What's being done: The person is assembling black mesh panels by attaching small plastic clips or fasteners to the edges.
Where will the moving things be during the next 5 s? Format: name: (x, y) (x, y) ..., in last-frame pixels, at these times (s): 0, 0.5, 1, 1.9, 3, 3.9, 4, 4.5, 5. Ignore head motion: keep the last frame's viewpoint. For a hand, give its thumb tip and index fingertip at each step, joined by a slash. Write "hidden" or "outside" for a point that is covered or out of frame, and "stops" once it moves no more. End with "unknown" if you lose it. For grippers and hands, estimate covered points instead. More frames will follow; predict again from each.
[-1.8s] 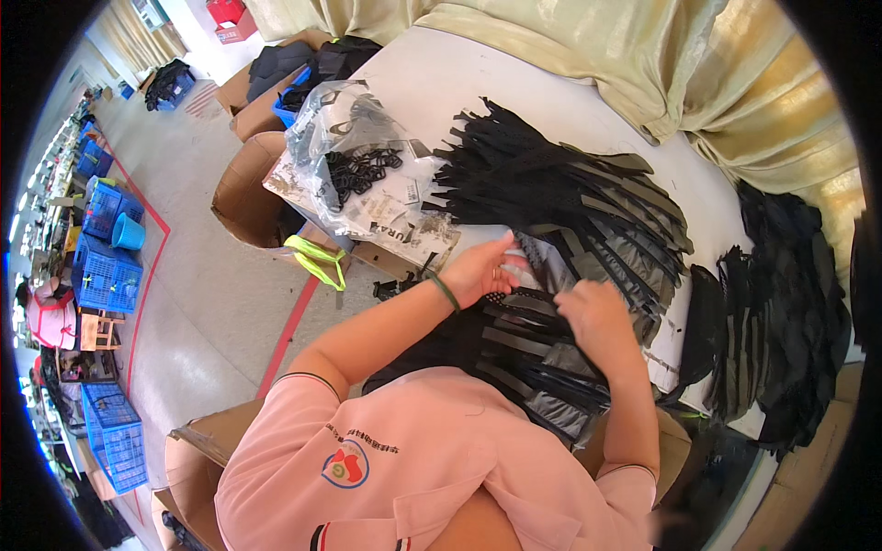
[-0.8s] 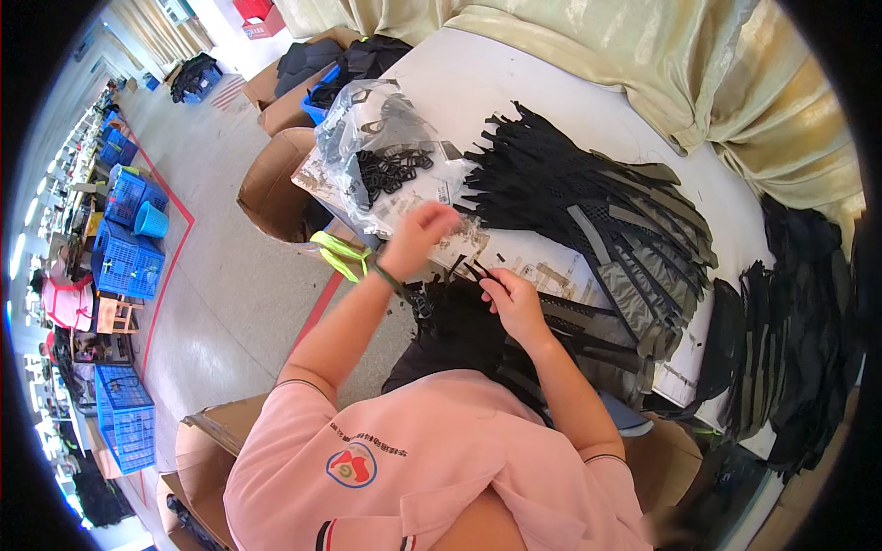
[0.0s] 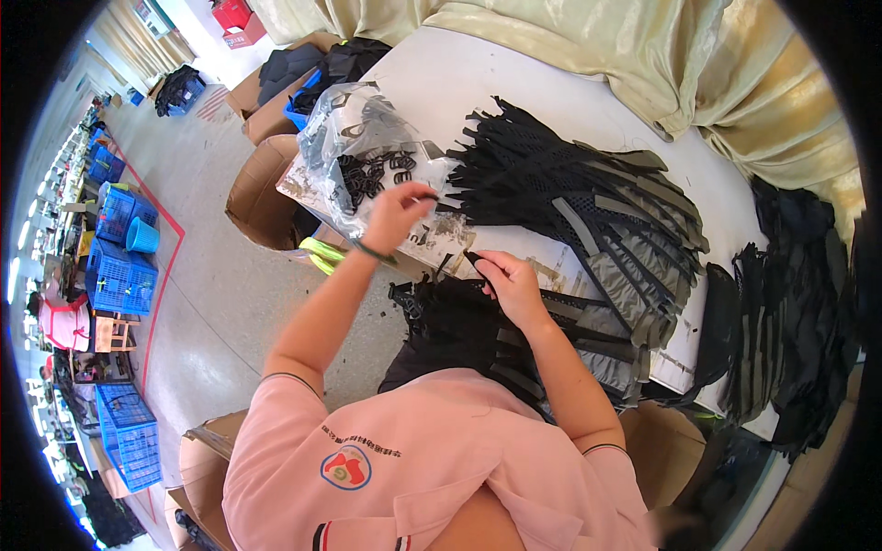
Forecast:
black and grey mesh panel: (525, 353) (531, 359) (530, 361) (533, 361) (533, 372) (540, 373) (538, 363) (522, 381) (522, 381)
black and grey mesh panel: (588, 242) (588, 242) (588, 242) (588, 242) (588, 242) (588, 242) (588, 242) (581, 235) (521, 320)
small black plastic buckle: (429, 198) (483, 263) (490, 263) (493, 265) (495, 275) (504, 280) (507, 289) hidden hidden
left hand: (432, 208)/(431, 200) (475, 265)/(478, 254) (479, 273)/(482, 262) (482, 275)/(482, 265) (492, 268)/(492, 269) (499, 304)/(500, 288) (496, 307)/(501, 291) (424, 295)/(415, 278) (499, 243)/(508, 247)
right hand: (482, 264)/(475, 261) (490, 271)/(485, 277) (500, 271)/(492, 271) (498, 272)/(494, 270) (500, 291)/(500, 288) (520, 281)/(521, 277) (521, 282)/(515, 280) (577, 269)/(590, 238) (563, 360)/(545, 356)

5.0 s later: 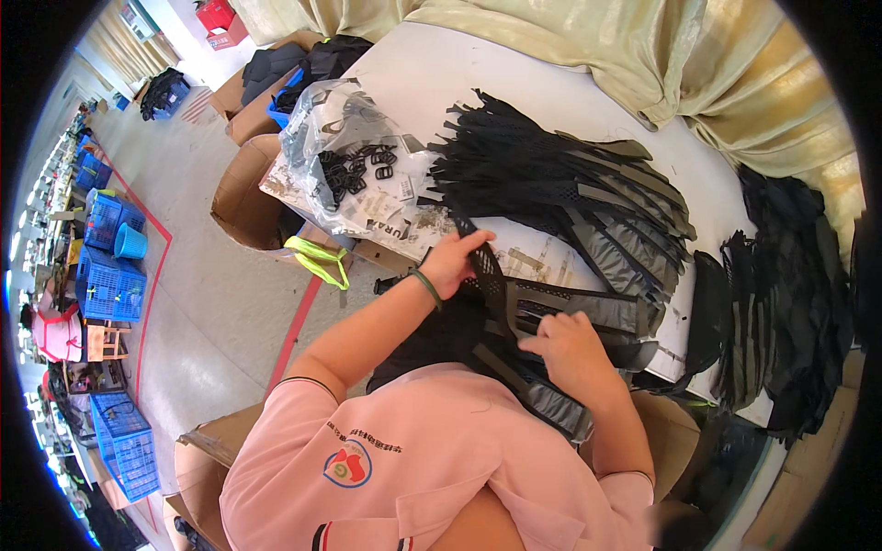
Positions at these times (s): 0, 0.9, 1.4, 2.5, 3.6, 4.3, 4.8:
black and grey mesh panel: (507, 310) (508, 346) (514, 347) (524, 352) (516, 361) stops
small black plastic buckle: hidden (390, 172) (385, 165) (466, 279) (474, 271) (479, 273) (480, 275)
left hand: (485, 234)/(494, 238) (393, 182)/(393, 169) (384, 169)/(382, 166) (460, 269)/(473, 261) (467, 262)/(469, 266) (474, 261)/(472, 259) (478, 266)/(474, 263)
right hand: (552, 350)/(533, 346) (452, 273)/(449, 272) (462, 262)/(456, 261) (477, 285)/(472, 295) (488, 278)/(488, 271) (482, 290)/(489, 271) (483, 292)/(486, 294)

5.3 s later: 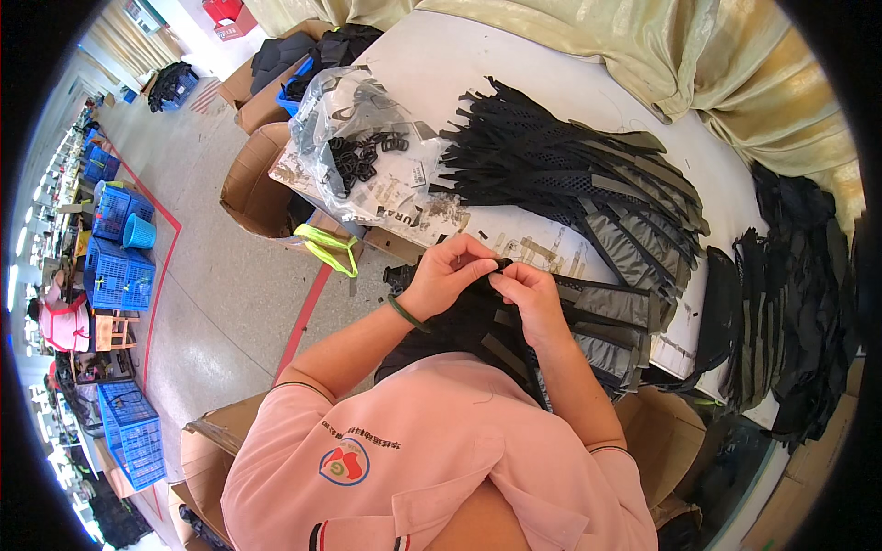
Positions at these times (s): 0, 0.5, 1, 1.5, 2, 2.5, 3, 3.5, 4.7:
black and grey mesh panel: hidden hidden hidden (594, 225) (598, 217) (565, 237) (533, 349) (524, 348) (535, 347)
small black plastic buckle: (499, 264) (495, 272) (501, 276) (494, 295) hidden hidden hidden hidden hidden
small black plastic buckle: hidden hidden hidden hidden hidden hidden hidden (369, 165) (484, 268)
left hand: (489, 266)/(490, 260) (494, 296)/(496, 265) (494, 292)/(501, 277) (493, 314)/(498, 294) (469, 293)/(473, 290) (489, 206)/(500, 213) (482, 247)/(479, 247) (371, 182)/(368, 163) (473, 264)/(485, 250)
right hand: (495, 277)/(498, 286) (505, 268)/(506, 279) (511, 262)/(507, 258) (502, 267)/(502, 264) (611, 213)/(606, 196) (589, 261)/(582, 252) (485, 256)/(483, 234) (477, 262)/(471, 250) (501, 270)/(494, 272)

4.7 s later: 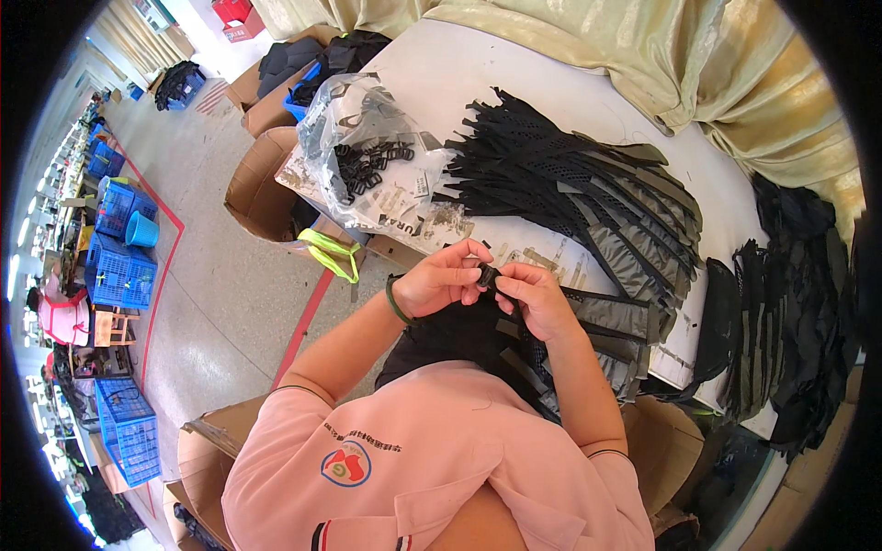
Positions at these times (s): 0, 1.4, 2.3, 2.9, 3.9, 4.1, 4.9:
black and grey mesh panel: (536, 355) (535, 365) (536, 366) (533, 370) (531, 379) (531, 379) hidden
black and grey mesh panel: hidden hidden hidden (593, 227) (600, 221) (553, 270) (525, 328)
small black plastic buckle: (487, 277) (494, 279) (502, 278) (508, 288) hidden hidden hidden
left hand: (476, 273)/(488, 260) (489, 274)/(490, 265) (501, 272)/(497, 271) (509, 306)/(512, 283) (497, 284)/(502, 286) (511, 226)/(524, 235) (504, 247)/(492, 250)
right hand: (503, 280)/(496, 282) (501, 294)/(499, 296) (511, 292)/(514, 283) (517, 284)/(528, 282) (619, 215)/(615, 210) (581, 307)/(574, 304) (531, 299)/(534, 286)

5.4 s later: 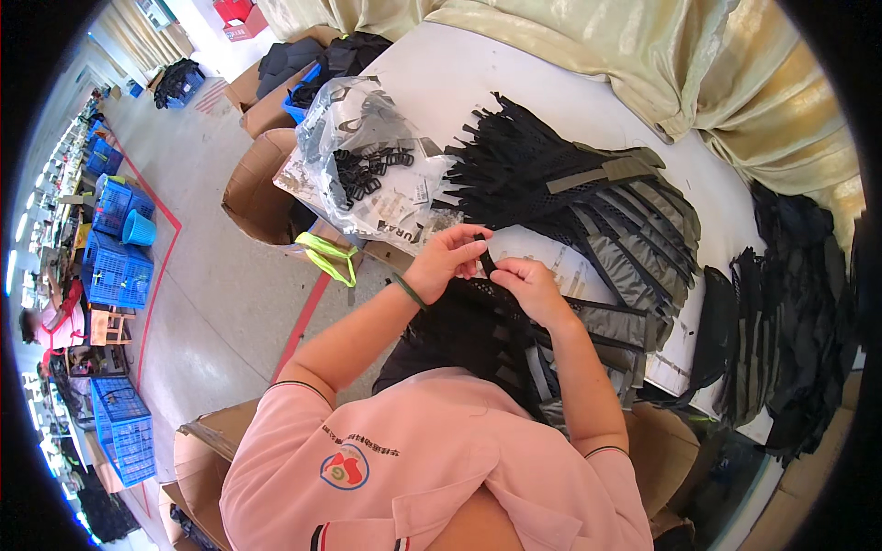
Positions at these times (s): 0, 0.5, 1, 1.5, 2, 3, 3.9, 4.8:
black and grey mesh panel: (528, 351) (523, 360) (523, 362) (515, 365) (516, 368) (525, 372) (530, 372) (529, 379)
left hand: (481, 246)/(487, 238) (476, 259)/(483, 249) (476, 266)/(484, 256) (425, 203)/(416, 201) (376, 189)/(371, 184) (476, 281)/(484, 267) (485, 289)/(492, 273) (485, 273)/(486, 278)
right hand: (497, 277)/(493, 273) (498, 276)/(485, 282) (487, 287)/(478, 295) (480, 278)/(478, 274) (473, 288)/(469, 288) (495, 284)/(489, 285) (507, 285)/(500, 279) (500, 298)/(496, 294)

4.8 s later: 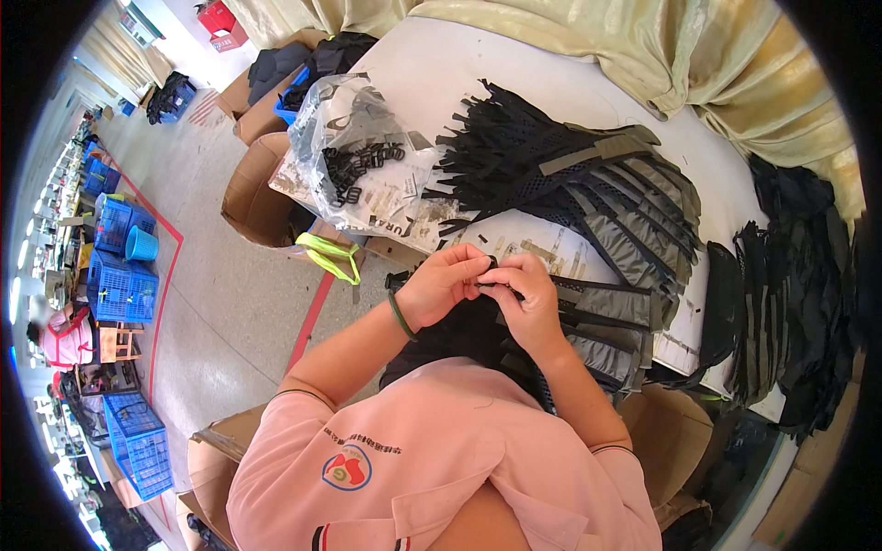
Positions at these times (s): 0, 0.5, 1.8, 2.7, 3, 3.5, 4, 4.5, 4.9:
small black plastic buckle: (489, 270) (497, 273) (501, 282) (493, 309) (492, 290) (493, 279) (499, 285) hidden hidden
left hand: (481, 258)/(483, 264) (493, 266)/(487, 266) (494, 300)/(493, 283) (492, 327)/(488, 308) (488, 301)/(478, 283) (485, 294)/(480, 277) (492, 301)/(485, 283) (452, 322)/(445, 303) (480, 280)/(495, 284)
right hand: (498, 283)/(494, 279) (496, 284)/(514, 274) (520, 273)/(514, 268) (520, 281)/(523, 273) (508, 298)/(506, 293) (502, 287)/(504, 287) (523, 273)/(518, 277) (549, 219)/(552, 211) (600, 172)/(594, 164)

